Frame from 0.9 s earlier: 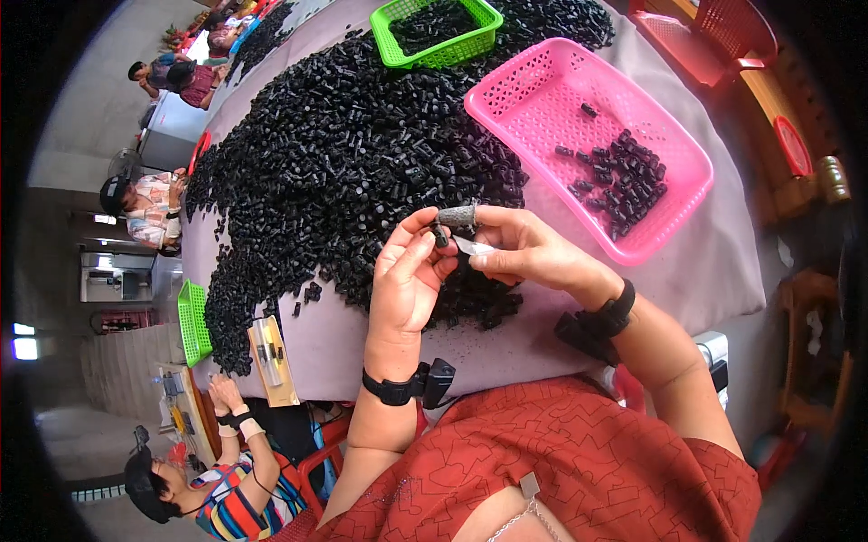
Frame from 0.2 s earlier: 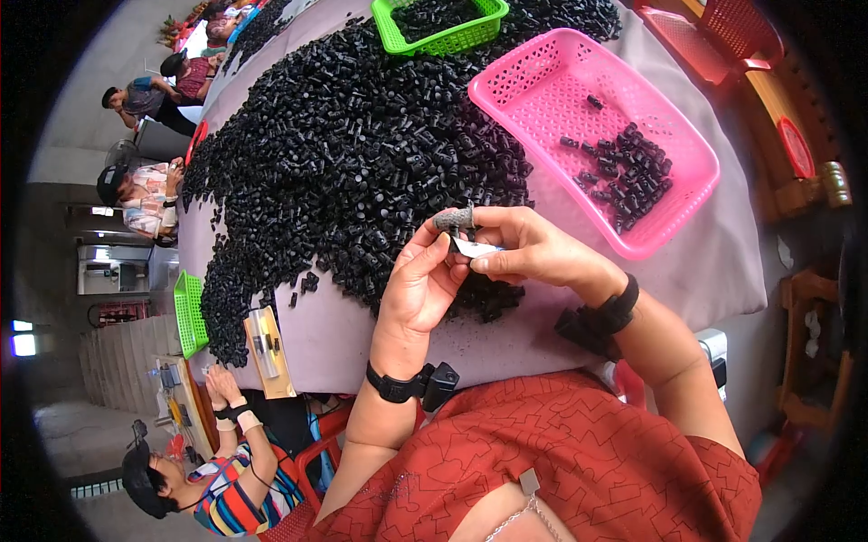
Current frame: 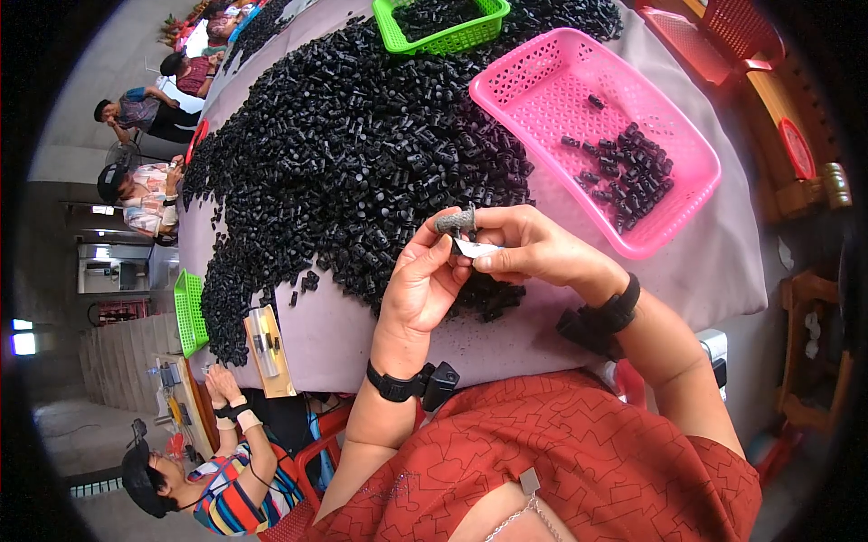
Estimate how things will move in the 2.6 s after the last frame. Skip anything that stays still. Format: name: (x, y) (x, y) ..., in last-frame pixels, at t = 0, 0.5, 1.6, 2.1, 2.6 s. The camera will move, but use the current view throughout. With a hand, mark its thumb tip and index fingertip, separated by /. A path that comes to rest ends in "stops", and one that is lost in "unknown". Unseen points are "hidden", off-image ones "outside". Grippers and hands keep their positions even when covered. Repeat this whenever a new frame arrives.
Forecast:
small black cylindrical part: (454, 243) (454, 244) (454, 248) (463, 250) (472, 243)
right hand: (479, 256)/(452, 238) (479, 272)/(443, 233) (480, 275)/(443, 236) (482, 265)/(450, 243) (486, 260)/(452, 225)

